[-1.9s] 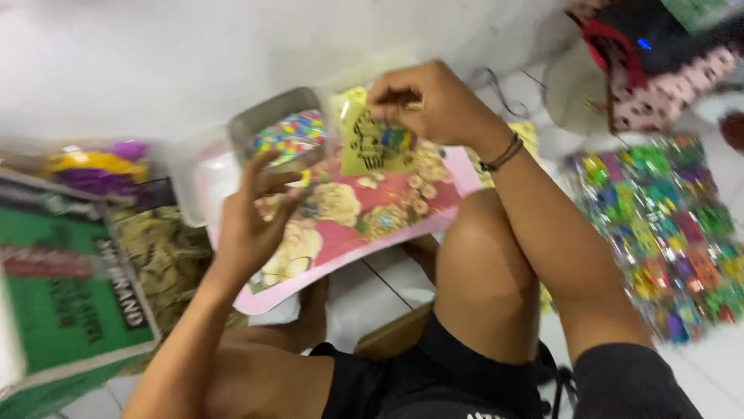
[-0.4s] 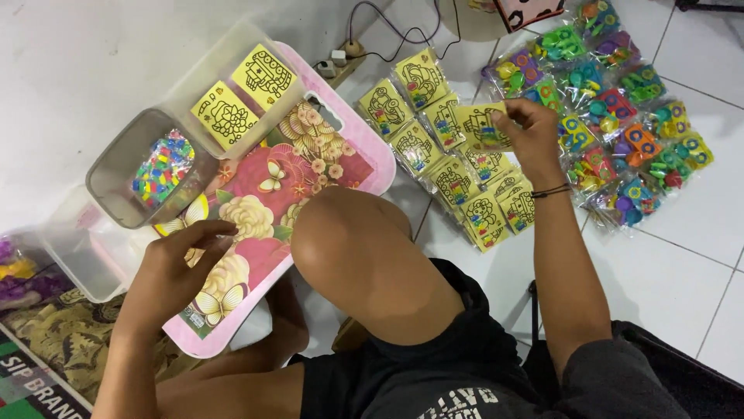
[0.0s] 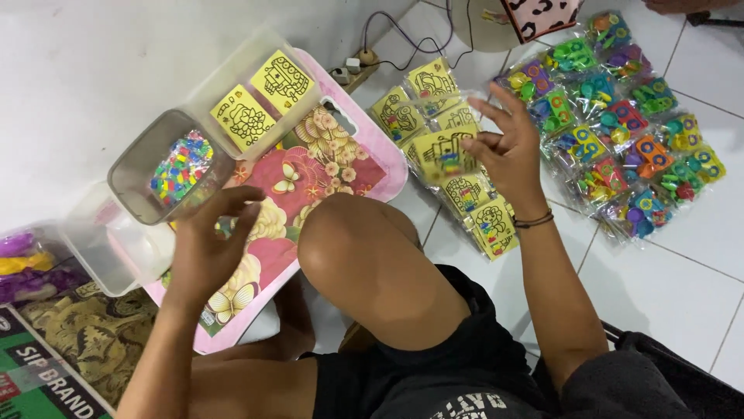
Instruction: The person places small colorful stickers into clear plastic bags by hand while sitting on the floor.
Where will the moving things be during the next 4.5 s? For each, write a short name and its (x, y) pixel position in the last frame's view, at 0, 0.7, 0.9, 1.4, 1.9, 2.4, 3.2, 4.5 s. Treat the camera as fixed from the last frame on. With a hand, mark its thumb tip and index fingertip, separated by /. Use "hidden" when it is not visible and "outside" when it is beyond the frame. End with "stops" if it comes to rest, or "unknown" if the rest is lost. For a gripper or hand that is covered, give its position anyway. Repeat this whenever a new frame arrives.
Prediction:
bagged yellow picture card with colorful pieces: (446, 152) (446, 152) (463, 148) (479, 144) (483, 139) (491, 141) (526, 133) (433, 80)
left hand: (262, 206)/(266, 195) (405, 147)/(420, 118) (432, 131)/(445, 109) (454, 117)/(468, 96) (466, 121)/(468, 121) (481, 121)/(474, 125) (462, 131)/(454, 105) (395, 149)/(397, 147)
right hand: (467, 140)/(499, 83) (465, 142)/(484, 108) (487, 130)/(494, 104) (503, 130)/(521, 103) (501, 140)/(511, 130) (524, 125)/(532, 123) (548, 128)/(570, 119) (445, 71)/(453, 55)

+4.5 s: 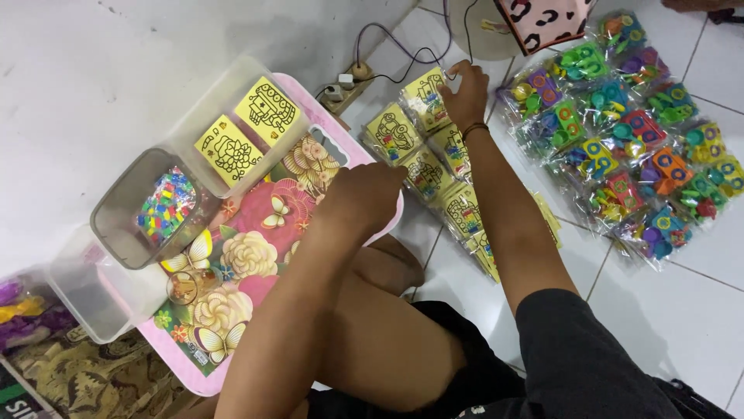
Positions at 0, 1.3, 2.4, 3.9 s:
clear plastic bag: hidden hidden (147, 264) outside
left hand: (389, 189)/(392, 185) (285, 240)/(277, 223) (201, 308)/(219, 309) (100, 326)/(111, 300)
right hand: (443, 89)/(450, 73) (307, 53)/(292, 32) (156, 261)/(148, 254) (41, 272)/(40, 283)

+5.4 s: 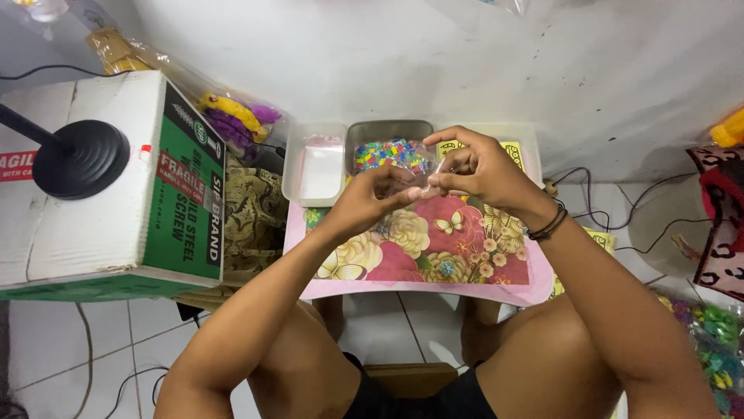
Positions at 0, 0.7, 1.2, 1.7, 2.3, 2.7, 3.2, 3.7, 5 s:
clear plastic bag: (416, 172) (437, 173) (445, 172) (441, 178) (438, 178) (438, 179) (433, 179) (426, 178) (420, 196)
yellow card with tank drawing: (510, 154) (510, 154) (510, 154) (510, 154) (508, 168) (510, 168) (508, 167) hidden (449, 178)
left hand: (417, 194)/(411, 182) (434, 188)/(419, 193) (439, 185)/(434, 202) (434, 200)/(435, 199) (427, 199)/(425, 181) (423, 200)/(422, 181) (420, 200)/(418, 183) (414, 200)/(411, 184) (424, 198)/(427, 193)
right hand: (435, 183)/(427, 137) (460, 173)/(468, 166) (474, 168)/(482, 165) (464, 175)/(468, 175) (506, 155)/(507, 152) (511, 178)/(516, 165) (512, 178)/(514, 174) (541, 142)/(531, 136) (484, 162)/(487, 137)

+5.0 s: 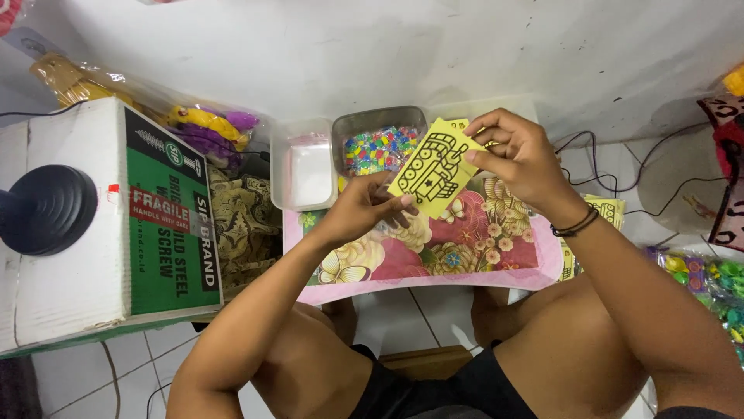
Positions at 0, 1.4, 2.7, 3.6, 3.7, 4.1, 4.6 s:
clear plastic bag: (405, 198) (418, 203) (324, 162) (345, 168) (356, 174) (389, 195) (405, 214)
yellow card with tank drawing: (437, 168) (413, 211) (303, 175) (324, 183) (336, 188) (369, 209) (390, 223)
small strip of colorful pieces: hidden hidden hidden (407, 130) (416, 130) (444, 154) (423, 197)
left hand: (408, 200)/(412, 194) (413, 199)/(409, 186) (299, 197)/(296, 181) (319, 203)/(315, 188) (327, 208)/(324, 194) (355, 227)/(353, 210) (370, 237)/(376, 212)
right hand: (468, 156)/(468, 128) (444, 187)/(441, 187) (387, 144)/(393, 148) (403, 140)/(405, 140) (419, 139)/(409, 136) (453, 151)/(436, 146) (432, 193)/(427, 177)

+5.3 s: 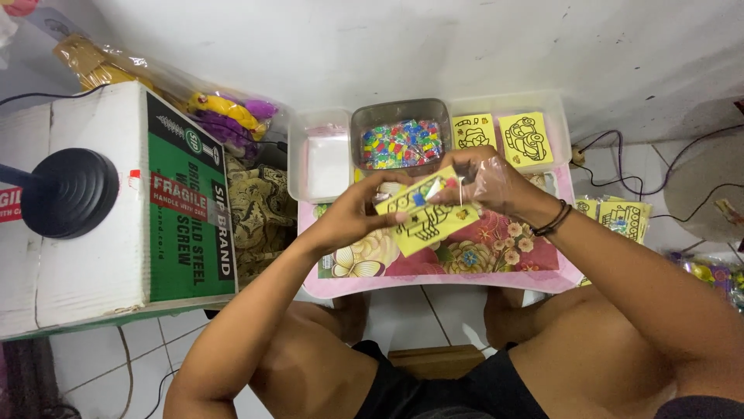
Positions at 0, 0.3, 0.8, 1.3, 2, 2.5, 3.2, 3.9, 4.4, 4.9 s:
clear plastic bag: (442, 205) (441, 197) (430, 196) (437, 199) (408, 172) (336, 152) (338, 161) (390, 164) (426, 176) (440, 186)
yellow card with tank drawing: (427, 211) (425, 201) (417, 199) (424, 202) (395, 178) (321, 159) (324, 168) (375, 169) (409, 179) (424, 188)
small strip of colorful pieces: (432, 192) (430, 183) (422, 184) (411, 181) (373, 161) (296, 148) (302, 156) (354, 152) (385, 160) (405, 167)
left hand: (402, 218)/(410, 182) (405, 200)/(403, 198) (402, 191)/(401, 197) (401, 194)/(402, 206) (365, 170)/(377, 178) (289, 158)/(311, 163) (295, 167)/(314, 171) (344, 164)/(357, 172) (373, 166)/(389, 175) (406, 196)/(408, 178)
right hand: (435, 199)/(438, 185) (431, 192)/(440, 183) (442, 185)/(443, 181) (434, 180)/(438, 182) (451, 141)/(448, 155) (405, 208)/(395, 194) (387, 214)/(388, 210) (493, 141)/(494, 137) (478, 179)/(474, 167) (459, 201)/(460, 191)

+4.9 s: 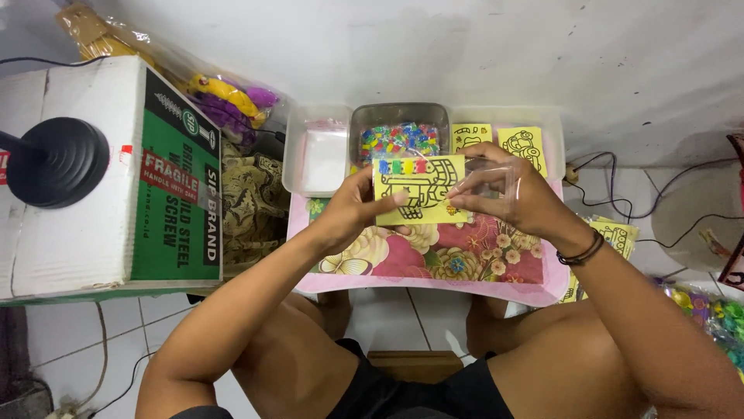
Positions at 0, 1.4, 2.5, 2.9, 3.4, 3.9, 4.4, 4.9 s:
clear plastic bag: (437, 189) (423, 182) (433, 192) (433, 193) (416, 168) (454, 170) (429, 201) (426, 193)
yellow card with tank drawing: (421, 190) (406, 185) (417, 194) (417, 194) (400, 172) (452, 178) (429, 211) (426, 195)
small strip of colorful pieces: (403, 166) (389, 163) (402, 187) (399, 187) (382, 169) (447, 192) (432, 227) (434, 203)
left hand: (402, 196)/(406, 178) (396, 198)/(394, 171) (405, 211)/(403, 181) (404, 209)/(402, 182) (392, 188)/(385, 165) (403, 195)/(385, 156) (403, 188)/(391, 153) (402, 184)/(399, 177)
right hand: (455, 205)/(457, 195) (456, 183)/(484, 152) (437, 207)/(438, 157) (438, 202)/(442, 161) (469, 178)/(468, 131) (491, 165)/(508, 97) (463, 180)/(469, 147) (456, 182)/(455, 177)

